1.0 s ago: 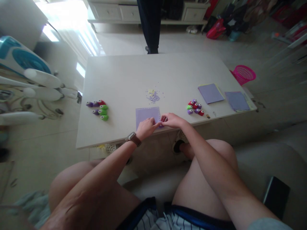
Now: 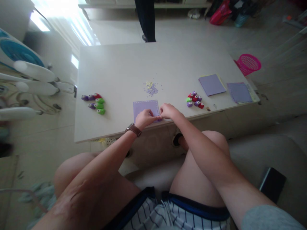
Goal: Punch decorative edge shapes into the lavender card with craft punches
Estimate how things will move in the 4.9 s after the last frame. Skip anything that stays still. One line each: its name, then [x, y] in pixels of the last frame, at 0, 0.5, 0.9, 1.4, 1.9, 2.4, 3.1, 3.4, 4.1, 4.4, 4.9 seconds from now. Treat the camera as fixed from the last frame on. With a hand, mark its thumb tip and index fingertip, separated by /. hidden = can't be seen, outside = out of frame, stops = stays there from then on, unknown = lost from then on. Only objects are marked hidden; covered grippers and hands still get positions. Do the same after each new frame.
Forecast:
lavender card with punched edges: [146, 111] [145, 111] [144, 112] [144, 113] [145, 113] [142, 114] [142, 114] [139, 116] [140, 116] [145, 114] [144, 114]
purple craft punch: [159, 118] [160, 118] [165, 114] [165, 112] [167, 109] [163, 116] [160, 108] [156, 110] [166, 105] [161, 109] [153, 106]
left hand: [161, 117]/[152, 118] [153, 117]/[153, 117] [151, 119]/[152, 118] [159, 124]/[160, 121] [158, 122]/[157, 114] [151, 120]/[151, 114] [151, 120]/[151, 115] [150, 121]/[149, 117] [150, 123]/[151, 116] [152, 121]/[154, 111] [155, 115]/[157, 110]
right hand: [159, 119]/[160, 116] [163, 120]/[161, 118] [166, 114]/[165, 113] [165, 115]/[163, 112] [168, 112]/[164, 112] [165, 119]/[161, 121] [162, 111]/[156, 110] [157, 114]/[153, 112] [168, 110]/[164, 109] [162, 112]/[159, 110] [152, 113]/[152, 106]

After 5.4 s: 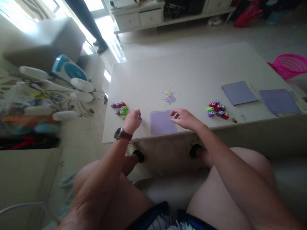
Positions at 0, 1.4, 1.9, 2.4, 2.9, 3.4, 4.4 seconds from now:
purple craft punch: [140, 118] [125, 116] stops
purple craft punch: [211, 114] [205, 111] [182, 120] [181, 121] [178, 123] [176, 124] [175, 124]
left hand: [140, 120]/[141, 118] [163, 133]/[168, 128] [162, 133]/[165, 128] [164, 133]/[165, 130] [164, 129]/[167, 131] stops
right hand: [172, 120]/[171, 118] [206, 115]/[203, 112] [187, 121]/[183, 119] [183, 123]/[179, 121] [180, 123]/[175, 123] [178, 125]/[173, 125] [178, 125]/[173, 125]

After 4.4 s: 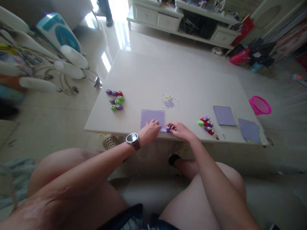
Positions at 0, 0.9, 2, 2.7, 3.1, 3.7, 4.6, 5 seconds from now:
purple craft punch: [168, 129] [168, 131] [167, 131] [165, 130] [165, 130] [165, 131] [171, 130] [178, 128]
right hand: [170, 130]/[166, 129] [171, 132]/[167, 131] [170, 133]/[165, 132] [168, 132]/[164, 132] [165, 130]/[167, 129] [164, 131]/[169, 131] [171, 133]/[170, 131] [178, 130]/[178, 127]

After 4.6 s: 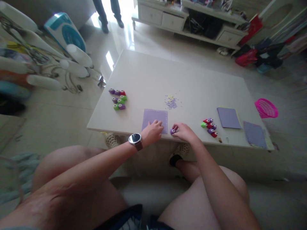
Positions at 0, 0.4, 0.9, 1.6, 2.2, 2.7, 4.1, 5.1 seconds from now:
lavender card with punched edges: [155, 121] [155, 122] [155, 122] [155, 122] [156, 125] [156, 126] [157, 127] [150, 138]
purple craft punch: [173, 131] [180, 129] [178, 131] [180, 129] [168, 126] [138, 110] [127, 101] [127, 101]
green craft punch: [203, 125] [203, 125] [203, 125] [203, 125] [203, 125] [203, 125] hidden [174, 128]
left hand: [160, 134]/[161, 133] [161, 132]/[162, 132] [160, 132]/[162, 131] [160, 132]/[162, 132] [168, 129]/[171, 126] [135, 110]/[139, 110] [158, 134]/[160, 131] [156, 130]/[156, 126]
right hand: [173, 134]/[172, 132] [180, 131]/[180, 128] [178, 134]/[172, 133] [182, 131]/[177, 129] [167, 128]/[169, 122] [169, 127]/[168, 125] [191, 125]/[193, 121] [175, 130]/[172, 129]

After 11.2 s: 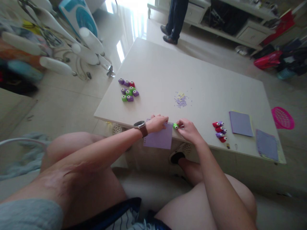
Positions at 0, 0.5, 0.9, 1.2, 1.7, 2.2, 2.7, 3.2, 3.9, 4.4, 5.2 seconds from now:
left hand: [164, 127]/[166, 124] [164, 127]/[166, 125] [164, 127]/[166, 125] [164, 127]/[166, 125] [164, 127]/[166, 125] [164, 127]/[166, 125] [164, 127]/[166, 125] [164, 127]/[166, 124] [165, 127]/[167, 126] [165, 128]/[167, 126] [173, 123]/[166, 125]
right hand: [177, 127]/[177, 128] [178, 126]/[178, 126] [177, 126]/[178, 125] [178, 127]/[178, 126] [177, 127]/[177, 127] [177, 127]/[176, 128] [177, 128]/[176, 128] [176, 127]/[175, 128] [175, 127]/[173, 127] [173, 127]/[173, 124] [172, 124]/[177, 126]

